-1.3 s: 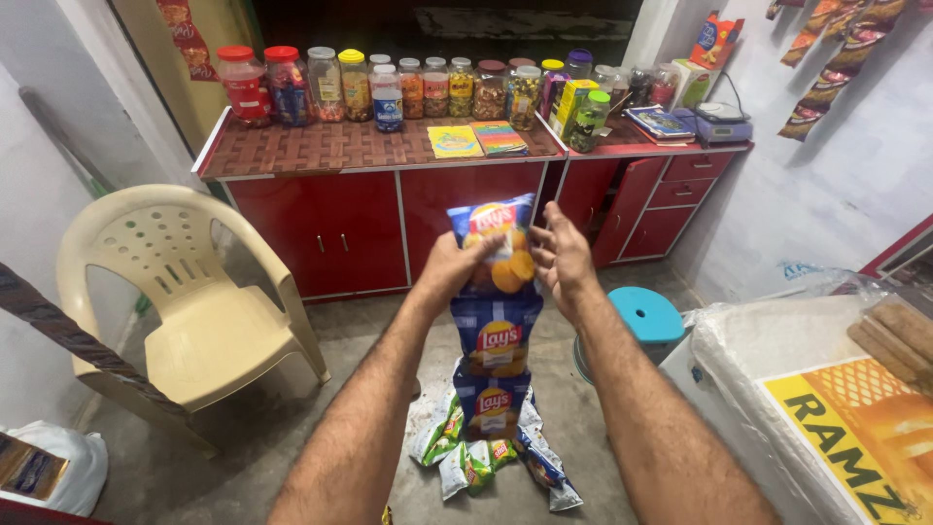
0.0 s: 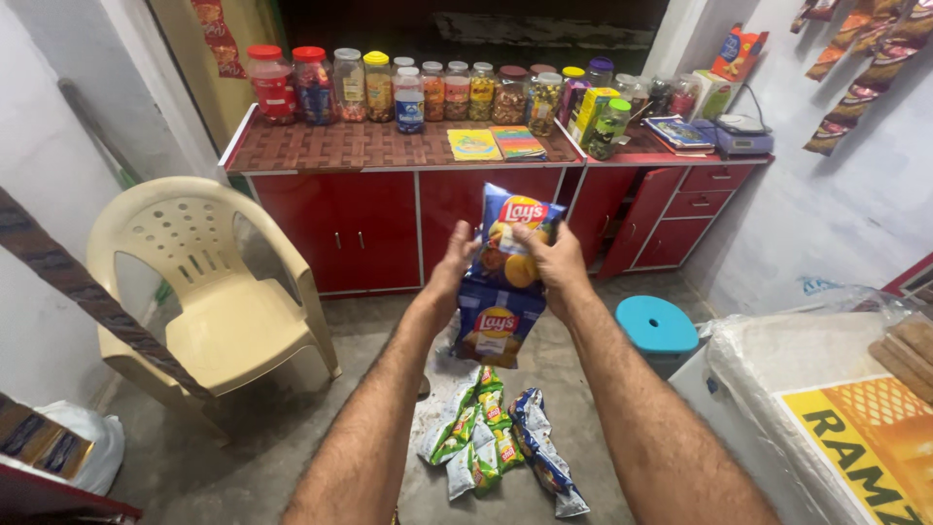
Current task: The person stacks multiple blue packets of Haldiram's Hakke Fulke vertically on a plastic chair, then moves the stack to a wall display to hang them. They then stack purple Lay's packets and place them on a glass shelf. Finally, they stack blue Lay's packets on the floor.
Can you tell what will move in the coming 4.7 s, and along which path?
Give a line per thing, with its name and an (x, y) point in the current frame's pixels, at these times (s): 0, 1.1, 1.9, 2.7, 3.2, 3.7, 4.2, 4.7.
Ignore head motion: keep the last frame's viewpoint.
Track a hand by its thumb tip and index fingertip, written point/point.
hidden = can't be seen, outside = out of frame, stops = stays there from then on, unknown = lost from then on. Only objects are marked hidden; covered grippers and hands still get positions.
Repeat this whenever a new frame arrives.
strip of blue Lay's packets: (504, 274) (503, 300) (490, 337) (499, 364) (472, 335) stops
strip of blue Lay's packets: (544, 449) (544, 449) (544, 449) (544, 449) (544, 449) (546, 344) (550, 356) (582, 315)
left hand: (462, 226)/(488, 245) (501, 273)/(496, 258) (494, 290)/(486, 275) (505, 339)/(488, 325) (542, 361)/(537, 354) (538, 380)/(536, 379) (529, 380)/(520, 379) (553, 313)/(544, 325)
right hand: (517, 226)/(524, 222) (527, 259)/(534, 243) (520, 290)/(526, 274) (538, 320)/(533, 316) (550, 345)/(549, 344) (543, 379)/(552, 369) (538, 378)/(543, 376) (575, 317)/(570, 318)

